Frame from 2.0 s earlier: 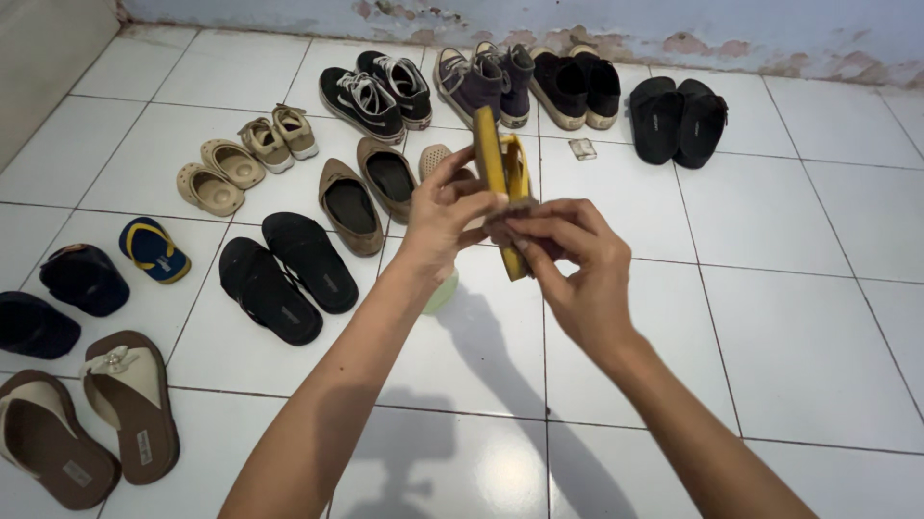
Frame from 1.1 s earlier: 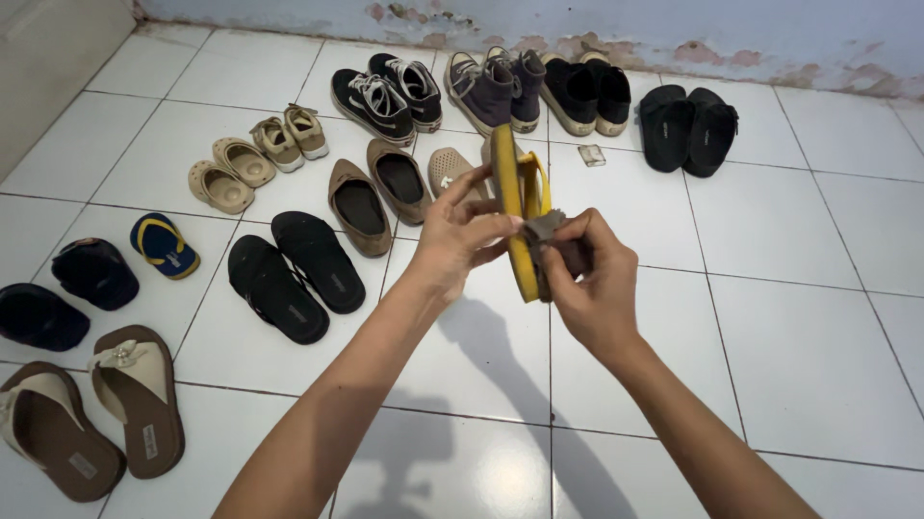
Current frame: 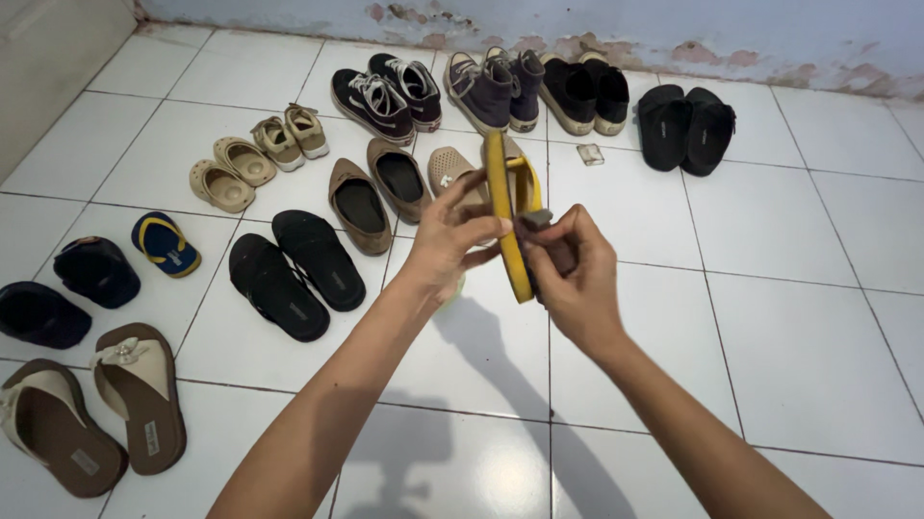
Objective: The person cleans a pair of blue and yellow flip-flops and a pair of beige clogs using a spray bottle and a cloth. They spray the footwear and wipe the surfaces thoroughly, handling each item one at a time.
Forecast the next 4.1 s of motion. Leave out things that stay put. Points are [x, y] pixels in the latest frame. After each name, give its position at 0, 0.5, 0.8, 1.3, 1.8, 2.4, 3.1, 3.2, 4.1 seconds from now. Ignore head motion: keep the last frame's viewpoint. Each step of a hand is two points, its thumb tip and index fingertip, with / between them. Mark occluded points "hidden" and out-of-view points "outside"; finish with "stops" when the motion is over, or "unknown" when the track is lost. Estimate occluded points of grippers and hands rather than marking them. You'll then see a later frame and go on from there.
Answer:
brown cloth: [543, 245] [540, 247] [550, 236] [541, 239] [557, 248] [546, 245] [549, 251] [555, 252] [586, 220]
left hand: [506, 232]/[488, 171] [498, 211]/[483, 164] [510, 226]/[489, 168] [504, 218]/[482, 157] [498, 222]/[486, 174] [495, 222]/[482, 169] [504, 245]/[495, 180] stops
right hand: [529, 245]/[542, 244] [520, 245]/[544, 242] [536, 224]/[558, 231] [534, 238]/[548, 228] [562, 222]/[567, 228] [546, 241]/[555, 232] [539, 236]/[560, 237] [544, 232]/[559, 234] [607, 189]/[616, 188]

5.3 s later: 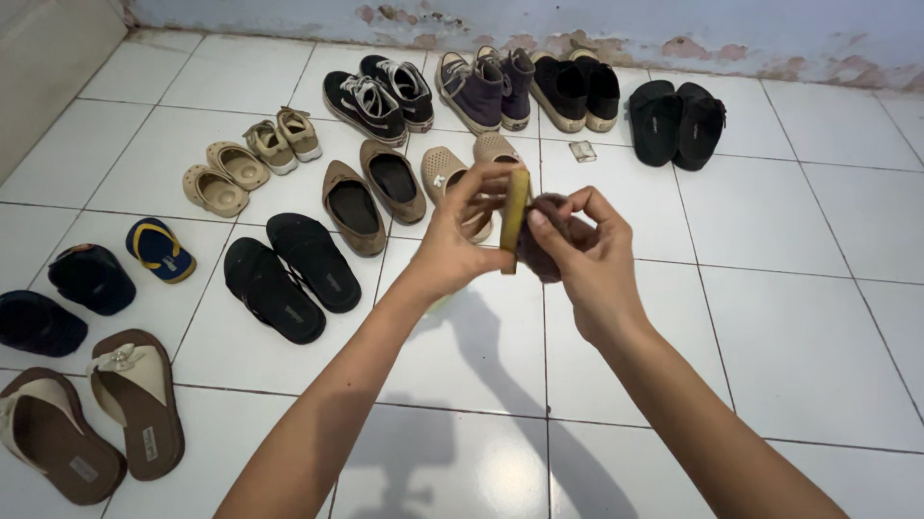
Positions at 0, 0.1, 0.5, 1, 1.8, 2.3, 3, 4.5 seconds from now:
blue and yellow flip-flop: [515, 221] [515, 228] [519, 244] [514, 245] [517, 271] [511, 251] [507, 227] [514, 224]
brown cloth: [544, 238] [544, 241] [602, 201] [544, 233] [550, 247] [537, 226] [533, 274] [552, 207]
left hand: [515, 269]/[515, 174] [512, 275]/[515, 182] [506, 275]/[509, 191] [509, 276]/[509, 189] [493, 285]/[521, 214] [485, 261]/[508, 191] [484, 243]/[493, 170] [496, 247]/[506, 170]
right hand: [536, 210]/[556, 221] [544, 215]/[562, 229] [595, 178]/[597, 179] [534, 229]/[539, 232] [539, 226]/[541, 229] [541, 235]/[537, 212] [521, 266]/[517, 251] [545, 204]/[554, 197]

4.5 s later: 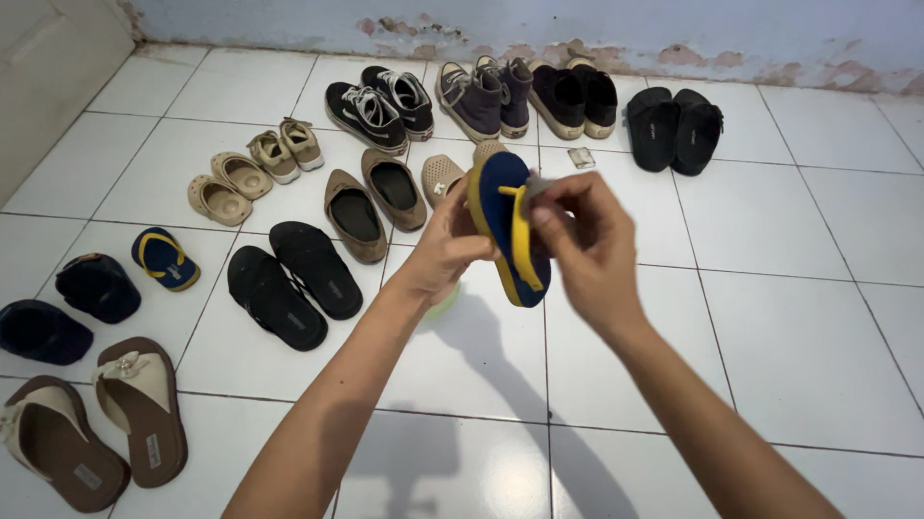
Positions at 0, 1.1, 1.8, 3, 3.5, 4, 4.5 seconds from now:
blue and yellow flip-flop: [510, 228] [542, 209] [525, 244] [529, 220] [527, 222] [532, 199] [534, 216]
brown cloth: [546, 211] [558, 212] [562, 221] [560, 220] [546, 213] [553, 204] [560, 215]
left hand: [492, 251]/[502, 175] [540, 222]/[532, 208] [538, 233]/[528, 219] [533, 211]/[526, 195] [530, 207]/[528, 193] [530, 201]/[526, 187] [522, 187]/[531, 199]
right hand: [540, 208]/[548, 201] [559, 206]/[568, 207] [570, 196]/[574, 202] [564, 195]/[559, 188] [552, 202]/[553, 184] [547, 198]/[559, 180] [547, 212]/[553, 208]

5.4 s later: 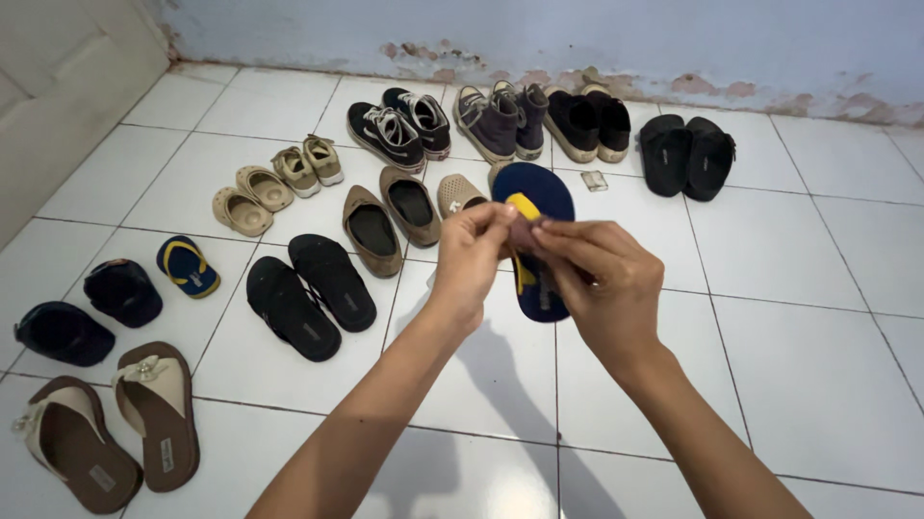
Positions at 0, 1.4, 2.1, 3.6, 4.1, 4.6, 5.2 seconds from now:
blue and yellow flip-flop: [536, 241] [534, 217] [488, 183] [490, 202] [525, 218] stops
brown cloth: [534, 239] [557, 230] [584, 265] [564, 290] [621, 258] [617, 257] [551, 252]
left hand: [511, 205]/[528, 224] [512, 189]/[527, 201] [460, 157]/[476, 173] [459, 167]/[474, 186] [487, 181]/[501, 203] [493, 183]/[508, 196] [518, 193]/[523, 204]
right hand: [540, 250]/[538, 228] [553, 242]/[564, 205] [562, 258]/[572, 249] [551, 290]/[545, 278] [641, 218]/[640, 221] [630, 228]/[620, 219] [544, 260]/[542, 240]

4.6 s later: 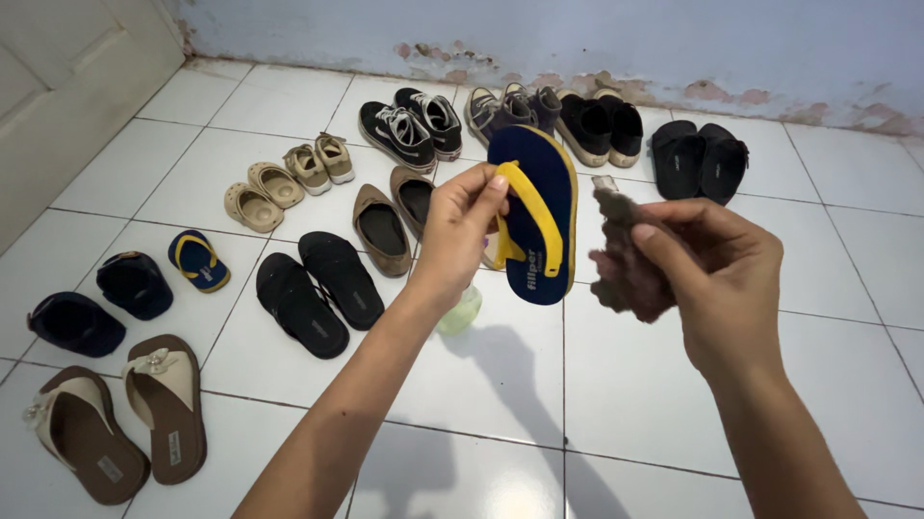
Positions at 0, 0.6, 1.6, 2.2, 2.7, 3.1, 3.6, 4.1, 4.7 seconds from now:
blue and yellow flip-flop: [534, 213] [540, 213] [555, 233] [532, 201] [529, 229] [553, 242] [546, 271] [539, 241] [548, 277]
brown cloth: [631, 257] [562, 250] [560, 218] [612, 261] [603, 277] [593, 241] [587, 217] [594, 263] [620, 258]
left hand: [504, 178]/[518, 192] [529, 189]/[534, 201] [548, 232]/[545, 221] [522, 191]/[519, 182] [522, 213]/[515, 200] [551, 221]/[547, 208] [555, 242]/[553, 233] [531, 210]/[526, 217] [543, 250]/[524, 242]
right hand: [645, 228]/[635, 218] [554, 258]/[554, 238] [570, 232]/[576, 210] [603, 233]/[604, 225] [588, 258]/[584, 246] [587, 256]/[582, 237] [586, 227]/[581, 209] [572, 257]/[580, 234] [607, 240]/[612, 226]

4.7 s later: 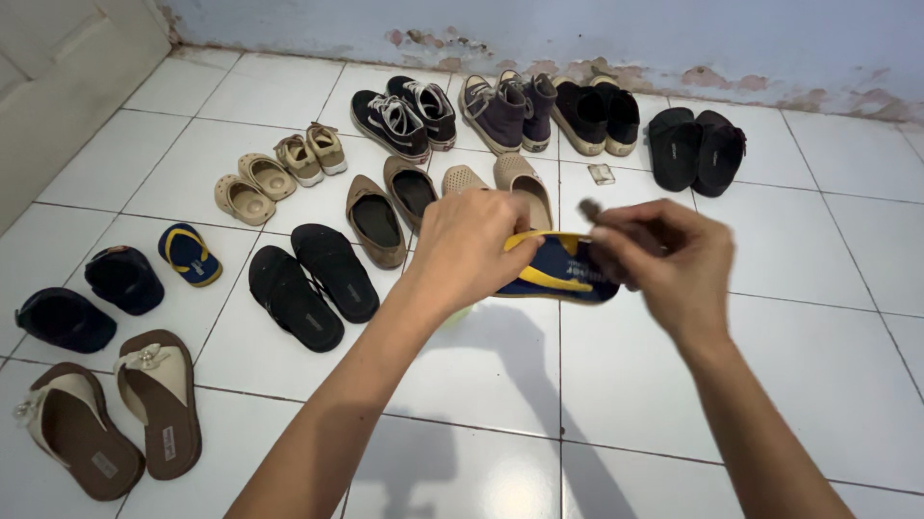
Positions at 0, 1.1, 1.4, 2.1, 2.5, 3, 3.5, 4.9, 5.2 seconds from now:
blue and yellow flip-flop: [541, 268] [527, 242] [525, 227] [530, 216] [543, 208] [552, 223] [554, 194] [558, 179] [564, 174]
brown cloth: [614, 248] [597, 233] [623, 224] [531, 272] [578, 237] [606, 224] [584, 218] [545, 262] [551, 254]
left hand: [536, 241]/[517, 233] [523, 231]/[504, 226] [510, 212]/[492, 228] [512, 228]/[511, 216] [515, 225]/[529, 215] [535, 265]/[536, 215] [553, 260]/[560, 220] [551, 235]/[554, 187] [562, 248]/[559, 189]
right hand: [601, 230]/[606, 216] [602, 234]/[586, 213] [627, 224]/[619, 205] [547, 298]/[512, 274] [582, 244]/[568, 228] [618, 183]/[607, 181] [584, 181]/[588, 179] [552, 229]/[561, 204] [564, 197]/[556, 200]

